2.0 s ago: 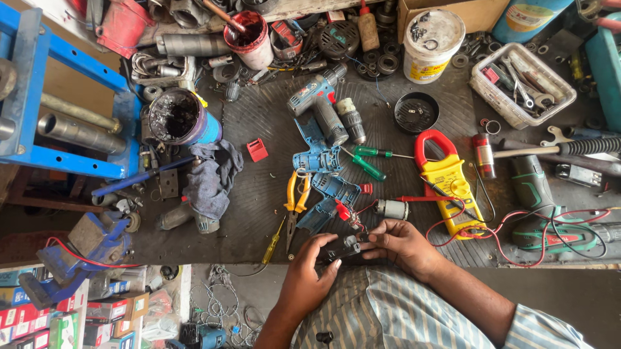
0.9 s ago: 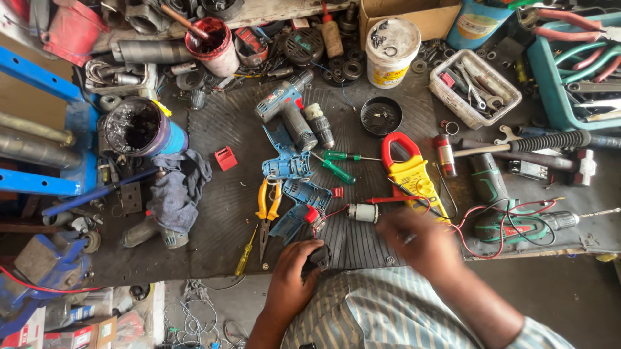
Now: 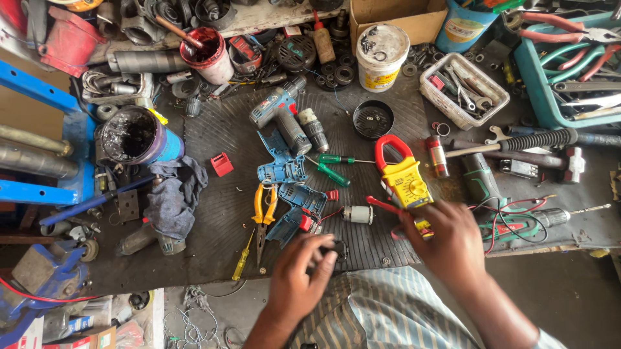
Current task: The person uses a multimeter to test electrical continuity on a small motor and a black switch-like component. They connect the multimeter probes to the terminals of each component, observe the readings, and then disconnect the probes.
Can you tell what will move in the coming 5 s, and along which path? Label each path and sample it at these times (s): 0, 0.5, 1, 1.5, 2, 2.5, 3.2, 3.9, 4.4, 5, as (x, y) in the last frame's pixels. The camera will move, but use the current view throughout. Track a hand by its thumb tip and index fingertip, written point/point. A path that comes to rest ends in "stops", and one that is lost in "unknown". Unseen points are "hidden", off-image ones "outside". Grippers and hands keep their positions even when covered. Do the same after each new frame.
red multimeter probe with lead: (386, 207) (315, 240) (243, 257) (160, 277) (354, 264) (396, 274) (378, 241) (377, 242) (374, 256) (372, 265)
black multimeter probe with lead: (375, 249) (353, 286) (363, 286) (374, 287) (389, 288) (365, 289) (306, 261) (314, 259) stops
left hand: (338, 257)/(330, 232) (350, 284)/(349, 267) (255, 323)/(258, 296) (162, 311)/(167, 284) (344, 280)/(356, 257) (329, 269)/(342, 259) (330, 262)/(325, 256) (336, 262)/(330, 255) stops
right hand: (402, 221)/(409, 215) (357, 314)/(360, 285) (551, 248)/(566, 240) (557, 247)/(571, 243) (374, 293)/(373, 267) (416, 233)/(410, 217) (367, 254)/(361, 246) (364, 257)/(360, 247) (365, 268)/(360, 259) (373, 277)/(357, 262)

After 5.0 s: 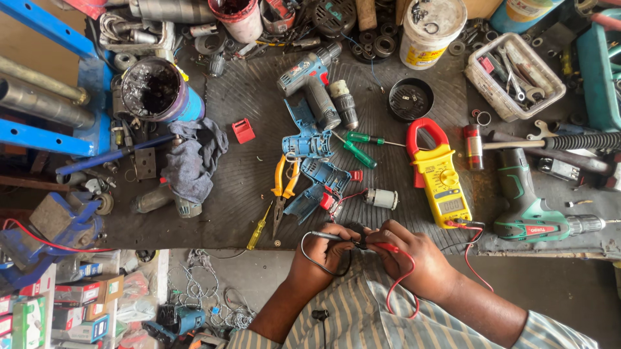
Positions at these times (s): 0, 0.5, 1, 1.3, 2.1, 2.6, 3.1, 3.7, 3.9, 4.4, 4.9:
black drill battery pack: (354, 232) (354, 232) (354, 232) (354, 232) (354, 232) (354, 232) (354, 232) (354, 232) (356, 233) (256, 206) (254, 178)
red multimeter probe with lead: (384, 246) (378, 251) (376, 258) (375, 244) (433, 218) (425, 224) (455, 251) (420, 248) (412, 261) (400, 256) (386, 244)
black multimeter probe with lead: (328, 236) (347, 242) (345, 252) (341, 239) (301, 224) (296, 240) (308, 254) hidden hidden hidden (282, 235)
left hand: (350, 242)/(345, 236) (352, 249)/(355, 243) (351, 258)/(353, 245) (352, 245)/(348, 239) (301, 226)/(310, 216) (300, 239)/(309, 228) (300, 246)/(308, 247) (356, 245)/(352, 222) (363, 261)/(359, 223) (282, 215)/(268, 202) (294, 262)/(288, 204)
right hand: (384, 257)/(370, 241) (382, 265)/(363, 245) (375, 269)/(361, 247) (368, 258)/(365, 244) (425, 221)/(422, 210) (413, 226)/(411, 215) (435, 241)/(429, 232) (378, 246)/(401, 225) (376, 247)/(394, 229) (384, 232)/(381, 221) (377, 228)/(373, 215)

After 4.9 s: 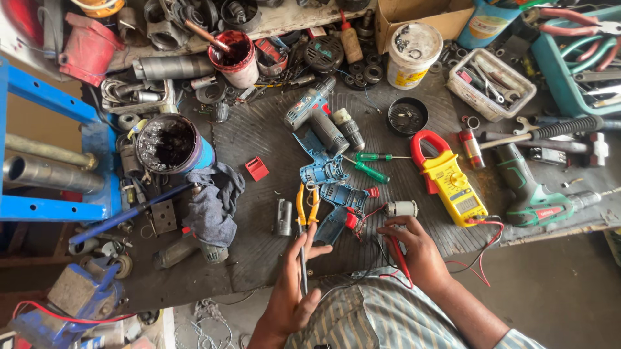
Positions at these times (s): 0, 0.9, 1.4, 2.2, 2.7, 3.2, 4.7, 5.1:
black drill battery pack: (282, 217) (282, 217) (282, 217) (282, 217) (282, 217) (282, 217) (343, 265) (345, 273)
red multimeter probe with lead: (399, 257) (419, 240) (417, 285) (427, 273) (405, 279) (402, 258) (370, 255) (373, 238)
black multimeter probe with lead: (303, 267) (324, 233) (350, 273) (314, 250) (361, 250) (357, 256) hidden hidden
left hand: (320, 292)/(302, 236) (332, 250)/(325, 226) (359, 278)/(356, 265) (317, 260)/(321, 248) (366, 253)/(369, 243) (367, 256)/(356, 248) (335, 271)/(319, 251) (330, 269)/(333, 258)
right hand: (387, 243)/(380, 231) (395, 241)/(396, 217) (405, 287)/(398, 278) (399, 265)/(397, 257) (394, 271)/(382, 258) (402, 271)/(394, 257) (353, 253)/(350, 237) (356, 243)/(350, 242)

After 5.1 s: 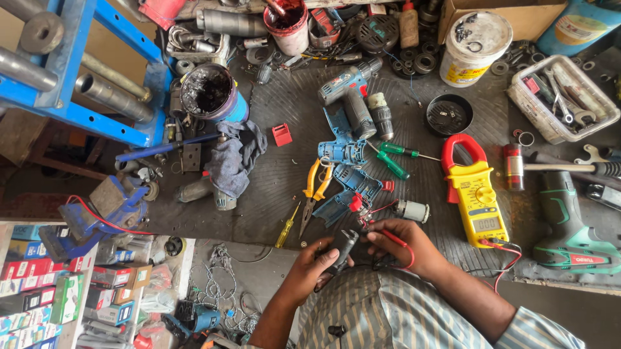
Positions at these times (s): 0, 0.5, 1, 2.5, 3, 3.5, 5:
black drill battery pack: (341, 251) (347, 251) (347, 250) (350, 247) (353, 247) (349, 245) (362, 246)
red multimeter probe with lead: (390, 237) (395, 233) (397, 234) (392, 233) (394, 234) (392, 235) (414, 239)
red and black trigger switch wired to a small motor: (361, 211) (361, 211) (360, 215) (361, 209) (361, 209) (360, 209) (373, 206)
left hand: (336, 252)/(344, 244) (353, 266)/(354, 247) (353, 263)/(350, 241) (350, 259)/(344, 234) (350, 257)/(346, 233) (351, 254)/(344, 232) (375, 203)/(369, 194)
right hand: (371, 236)/(366, 234) (377, 232)/(371, 232) (377, 234)/(373, 235) (374, 236)/(371, 236) (376, 235)/(371, 235) (372, 236)/(368, 235) (399, 235)/(399, 223)

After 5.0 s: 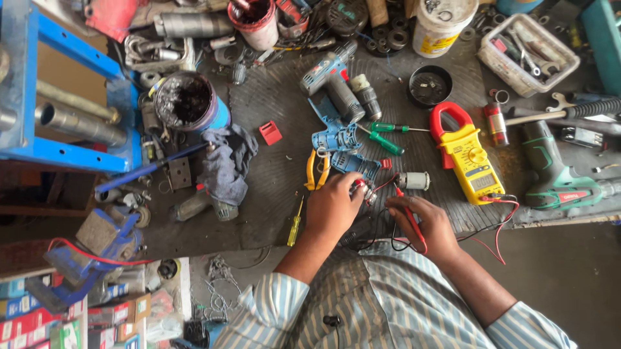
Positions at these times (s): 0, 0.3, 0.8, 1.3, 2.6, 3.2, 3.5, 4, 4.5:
red multimeter probe with lead: (408, 215) (408, 224) (421, 222) (402, 223) (421, 218) (401, 224) (397, 222) (406, 203) (375, 216)
red and black trigger switch wired to a small motor: (364, 192) (366, 206) (357, 210) (358, 206) (358, 208) (357, 208) stops
left hand: (365, 188)/(358, 180) (361, 203)/(351, 201) (347, 217)/(334, 212) (376, 217)/(347, 200) (367, 219)/(351, 199) (365, 219)/(353, 199) stops
right hand: (393, 214)/(391, 203) (392, 218)/(390, 204) (400, 217)/(396, 202) (386, 222)/(375, 207) (403, 215)/(400, 189) (392, 228)/(385, 216) (389, 227)/(384, 215) (390, 207)/(395, 193) (371, 221)/(359, 207)

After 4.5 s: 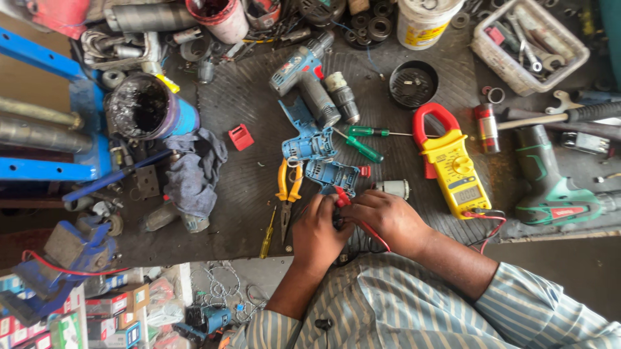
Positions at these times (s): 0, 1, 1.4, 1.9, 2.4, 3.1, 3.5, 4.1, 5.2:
red multimeter probe with lead: (361, 219) (423, 210) (416, 173) (377, 192) (376, 212) (384, 220) (383, 218) (371, 215) (368, 213)
black multimeter probe with lead: hidden (338, 237) (439, 196) (380, 212) (380, 220) (383, 226) (382, 226) hidden hidden
left hand: (348, 218)/(337, 199) (340, 266)/(345, 255) (367, 238)/(359, 226) (351, 217)/(334, 192) (348, 221)/(334, 192) (351, 224)/(344, 199) stops
right hand: (357, 224)/(344, 209) (435, 228)/(410, 216) (418, 211)/(407, 204) (382, 223)/(377, 201) (385, 230)/(380, 208) (380, 228)/(386, 218) (379, 225)/(383, 217) (377, 227)/(370, 210) (378, 229)/(371, 214)

